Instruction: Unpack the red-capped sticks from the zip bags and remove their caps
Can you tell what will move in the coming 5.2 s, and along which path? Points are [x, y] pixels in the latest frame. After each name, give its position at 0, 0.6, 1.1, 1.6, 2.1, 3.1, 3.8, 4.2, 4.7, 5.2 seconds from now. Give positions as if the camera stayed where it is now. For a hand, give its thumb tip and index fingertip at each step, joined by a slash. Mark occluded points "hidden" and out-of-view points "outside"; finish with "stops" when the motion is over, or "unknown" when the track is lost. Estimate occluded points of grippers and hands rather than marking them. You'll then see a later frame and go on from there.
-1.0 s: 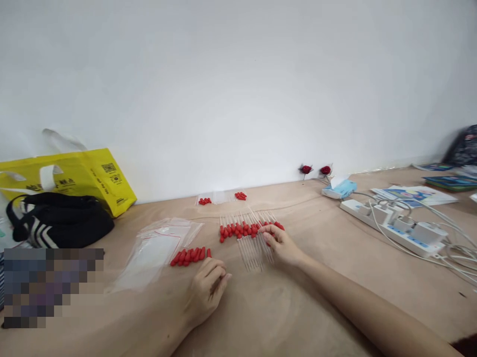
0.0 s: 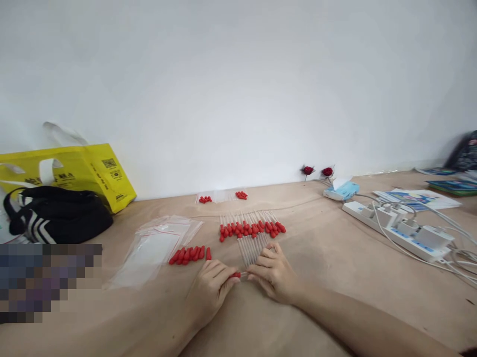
red rubber cap: [236, 275] [237, 279] [217, 255] [173, 245] [175, 252] [175, 252] [175, 252] [175, 252] [175, 252] hidden
clear glass stick: [249, 274] [250, 278] [266, 244] [270, 239] [269, 249] hidden hidden hidden hidden hidden
red rubber cap: hidden hidden hidden hidden hidden [255, 235] [226, 269] [229, 270] [228, 271] [202, 241]
clear glass stick: hidden hidden hidden hidden hidden [266, 232] [242, 262] [242, 268] [243, 269] [251, 247]
left hand: [238, 278]/[241, 276] [235, 280]/[233, 292] [212, 259]/[219, 251] [177, 247]/[171, 246] [171, 240]/[172, 250] [236, 266]/[241, 269] [232, 271]/[235, 271] [230, 269]/[232, 276] [226, 269]/[229, 279] [201, 248]/[208, 238]
right hand: [249, 276]/[246, 275] [252, 279]/[252, 281] [272, 248]/[263, 241] [278, 246]/[272, 245] [275, 245]/[267, 246] [259, 238]/[256, 237] [247, 267]/[242, 256] [246, 269]/[242, 269] [251, 267]/[247, 269] [253, 249]/[246, 248]

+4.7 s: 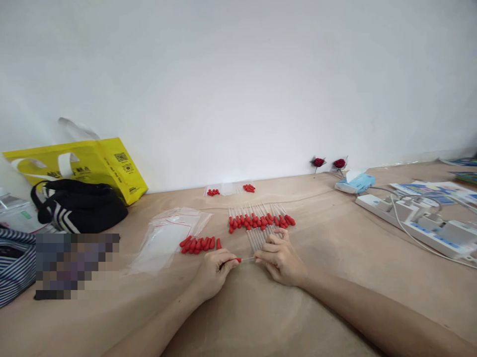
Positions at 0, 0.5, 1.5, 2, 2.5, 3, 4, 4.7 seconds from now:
red rubber cap: [238, 260] [212, 231] [194, 237] [185, 239] hidden hidden hidden hidden
clear glass stick: [253, 259] [260, 238] hidden hidden hidden hidden hidden hidden
red rubber cap: hidden hidden hidden hidden [219, 213] [240, 258] [243, 264] [202, 226]
clear glass stick: hidden hidden hidden hidden [226, 201] [257, 258] [257, 263] [276, 233]
left hand: [236, 258]/[238, 268] [211, 238]/[217, 228] [212, 222]/[210, 227] [236, 217]/[234, 222] [225, 217]/[223, 221] [242, 261]/[241, 262] [240, 264]/[245, 271] [202, 231]/[203, 220]
right hand: [260, 257]/[256, 259] [262, 240]/[255, 238] [237, 257]/[243, 252] [239, 261]/[242, 254] [256, 243]/[254, 233] [260, 260]/[254, 253] [259, 264]/[256, 264] [279, 234]/[275, 235]

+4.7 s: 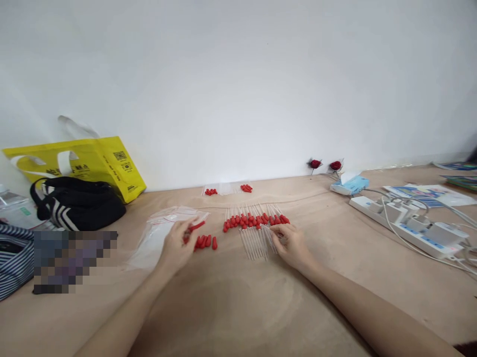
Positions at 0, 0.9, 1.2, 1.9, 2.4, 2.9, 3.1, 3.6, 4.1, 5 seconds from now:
red rubber cap: hidden hidden hidden hidden [228, 220] [213, 211] [219, 228] [233, 260] [234, 263] [226, 255]
clear glass stick: hidden hidden hidden hidden hidden [221, 201] [226, 215] [254, 252] [248, 261] [260, 240]
left hand: [198, 230]/[200, 219] [194, 228]/[189, 229] [191, 225]/[187, 225] [208, 221]/[204, 224] [237, 226]/[223, 225] [218, 217]/[212, 219] [220, 232]/[217, 232] [235, 265]/[232, 264] [237, 267]/[241, 261] [225, 259]/[232, 255]
right hand: [273, 233]/[269, 234] [255, 253]/[260, 250] [254, 257]/[260, 249] [257, 252]/[258, 245] [262, 249]/[260, 244] [265, 272]/[262, 228] [265, 270]/[261, 225] [269, 274]/[263, 225] [251, 261]/[247, 261] [267, 244]/[259, 239]

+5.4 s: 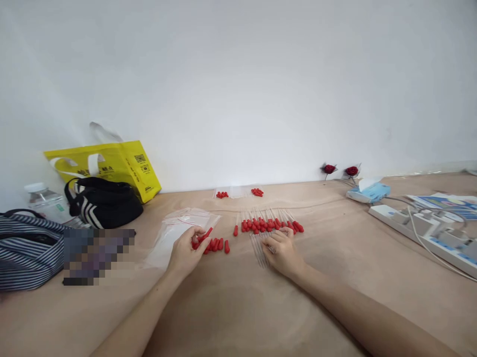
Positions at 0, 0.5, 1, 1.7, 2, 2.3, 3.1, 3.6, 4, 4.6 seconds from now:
red rubber cap: [236, 230] [236, 230] [236, 230] [224, 218] [221, 250] [231, 265] [250, 269] [251, 273] [248, 271] [209, 224]
clear glass stick: [237, 218] [237, 218] [237, 218] [227, 204] [227, 235] [242, 243] [264, 268] [264, 273] [264, 274] [256, 245]
left hand: [208, 238]/[205, 235] [201, 231]/[202, 229] [232, 229]/[227, 233] [223, 223]/[219, 231] [222, 249]/[218, 257] [229, 267]/[225, 274] [251, 275]/[256, 266] [249, 274]/[252, 279] [243, 271]/[247, 278] [207, 229]/[210, 222]
right hand: [266, 242]/[264, 250] [255, 257]/[260, 255] [265, 250]/[266, 251] [231, 256]/[240, 256] [244, 249]/[248, 246] [254, 245]/[256, 243] [267, 271]/[259, 264] [269, 274]/[267, 276] [275, 271]/[274, 276] [260, 253]/[253, 249]

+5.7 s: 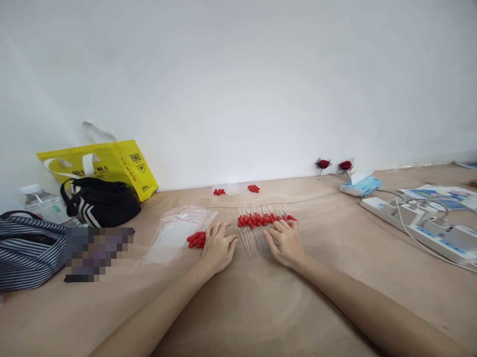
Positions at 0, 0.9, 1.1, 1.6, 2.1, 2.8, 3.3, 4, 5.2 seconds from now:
red rubber cap: hidden [237, 210] [236, 220] [241, 239] [243, 241] [245, 251] [248, 259] [210, 224] hidden
clear glass stick: hidden hidden [240, 205] [244, 224] [248, 224] [259, 251] [259, 257] [286, 231] hidden
left hand: [234, 240]/[237, 239] [236, 212]/[234, 223] [232, 224]/[231, 230] [236, 240]/[238, 249] [239, 243]/[240, 250] [243, 255]/[250, 247] [242, 256]/[247, 260] [210, 226]/[209, 218] [246, 216]/[243, 222]
right hand: [267, 232]/[267, 239] [287, 235]/[286, 237] [289, 232]/[286, 235] [282, 235]/[281, 241] [282, 231]/[280, 229] [263, 252]/[258, 249] [268, 255]/[265, 257] [294, 235]/[288, 234] [280, 241]/[277, 232]

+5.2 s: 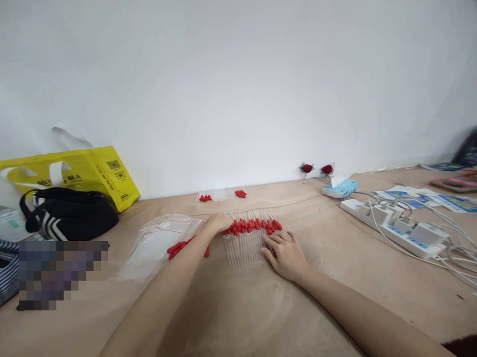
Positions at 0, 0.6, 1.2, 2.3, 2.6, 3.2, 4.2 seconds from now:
red rubber cap: [227, 230] [220, 268] [225, 280] [218, 262] [205, 251] [195, 240] hidden
clear glass stick: [228, 217] [238, 251] [240, 275] [271, 234] [268, 237] hidden hidden
left hand: [231, 223]/[229, 230] [218, 269]/[216, 274] [229, 280]/[232, 274] [214, 266]/[224, 257] [205, 255]/[208, 250] [199, 240]/[198, 239] [213, 263]/[213, 266]
right hand: [264, 248]/[262, 239] [264, 251]/[261, 233] [245, 274]/[241, 273] [277, 238]/[272, 238] [274, 237]/[273, 242] [271, 243]/[266, 241] [265, 221]/[272, 223]

